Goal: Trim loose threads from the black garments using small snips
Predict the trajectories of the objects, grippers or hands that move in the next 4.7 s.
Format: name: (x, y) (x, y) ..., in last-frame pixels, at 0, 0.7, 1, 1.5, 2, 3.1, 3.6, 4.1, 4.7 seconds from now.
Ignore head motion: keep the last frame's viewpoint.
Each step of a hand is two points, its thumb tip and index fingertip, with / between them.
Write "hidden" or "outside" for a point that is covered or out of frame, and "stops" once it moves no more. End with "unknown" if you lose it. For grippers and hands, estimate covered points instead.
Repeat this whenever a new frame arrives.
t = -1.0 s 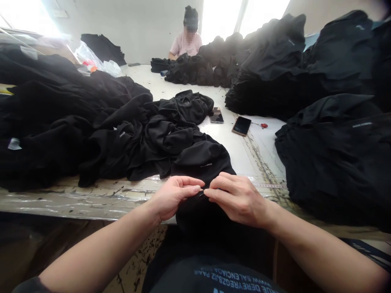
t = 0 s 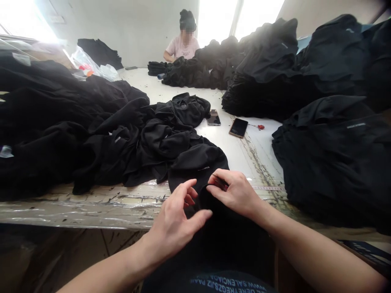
small thread snips: (219, 186) (229, 183) (208, 192) (198, 194) (200, 196) (198, 189) (199, 189) (200, 193) (262, 177)
left hand: (205, 211)/(196, 182) (190, 191)/(188, 182) (191, 192)/(191, 182) (195, 192)/(195, 183) (197, 191)/(198, 184) (198, 184)/(197, 178) (199, 185)/(198, 178) (200, 185)/(199, 179) (189, 188)/(187, 179)
right hand: (211, 186)/(214, 189) (212, 181)/(212, 187) (208, 194)/(201, 188) (206, 194)/(199, 192) (209, 194)/(202, 195) (205, 192)/(198, 190) (205, 191)/(200, 192) (199, 197)/(192, 187) (230, 174)/(228, 198)

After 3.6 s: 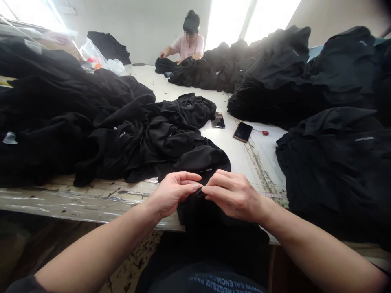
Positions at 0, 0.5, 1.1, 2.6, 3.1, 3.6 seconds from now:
small thread snips: (203, 190) (205, 194) (274, 183) (218, 203) (211, 209) (209, 209)
black garment with small logo: (206, 189) (206, 190) (205, 193) (202, 197) stops
left hand: (204, 185)/(201, 179) (205, 186)/(203, 180) (193, 188)/(191, 179) (203, 210)/(199, 196) (204, 210)/(201, 198) (204, 209)/(203, 197)
right hand: (209, 193)/(204, 193) (203, 198)/(197, 187) (241, 177)/(236, 201) (214, 206)/(212, 201) (215, 211)/(207, 207) (215, 210)/(209, 207)

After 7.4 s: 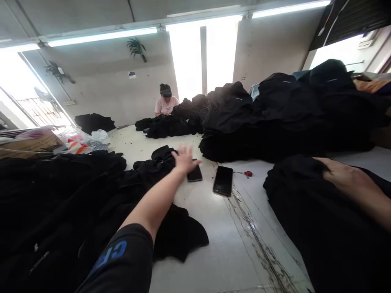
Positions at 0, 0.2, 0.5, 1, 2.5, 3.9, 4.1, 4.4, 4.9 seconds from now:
small thread snips: hidden hidden hidden (370, 159) outside outside outside outside outside
black garment with small logo: (159, 164) (162, 169) (157, 174) (145, 215) hidden outside outside outside outside
left hand: (202, 165)/(193, 149) (176, 164)/(167, 158) (154, 170)/(158, 163) (128, 229)/(139, 213) unknown

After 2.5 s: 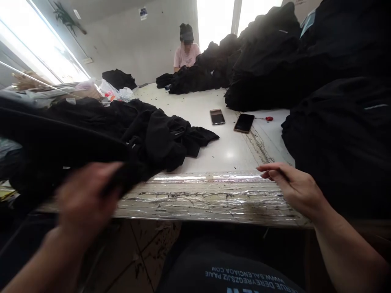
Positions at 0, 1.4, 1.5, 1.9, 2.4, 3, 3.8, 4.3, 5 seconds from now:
small thread snips: (282, 174) (228, 185) (218, 186) (211, 187) (226, 176) (227, 168) (209, 169) (214, 190) (220, 174)
black garment with small logo: hidden (213, 196) (212, 196) (210, 197) (201, 196) (186, 165) (203, 184) (203, 189) (202, 188)
right hand: (271, 171)/(262, 169) (225, 188)/(222, 180) (219, 189)/(216, 185) (212, 188)/(210, 186) (223, 178)/(222, 177) (210, 167)/(213, 170) (208, 174)/(206, 171) (210, 190)/(207, 188) (210, 172)/(212, 177)

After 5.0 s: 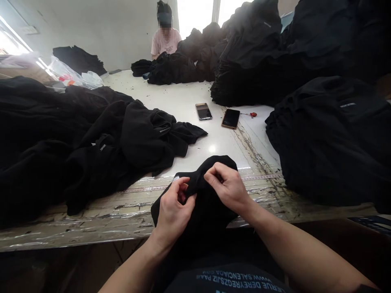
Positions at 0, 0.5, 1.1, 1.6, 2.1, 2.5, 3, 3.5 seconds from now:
small thread snips: (218, 178) (203, 193) (209, 186) (238, 164) (248, 173) (248, 166) (221, 177) (224, 178)
left hand: (192, 195)/(190, 180) (189, 196)/(190, 178) (189, 194)/(190, 180) (183, 175)/(189, 181) (200, 162)/(199, 162) (211, 167)/(210, 171) (215, 178)/(217, 180) (217, 180)/(219, 182)
right hand: (205, 176)/(208, 182) (203, 194)/(201, 190) (208, 183)/(208, 183) (225, 165)/(227, 159) (231, 168)/(232, 166) (237, 166)/(234, 158) (222, 180)/(217, 177) (225, 179)/(218, 176)

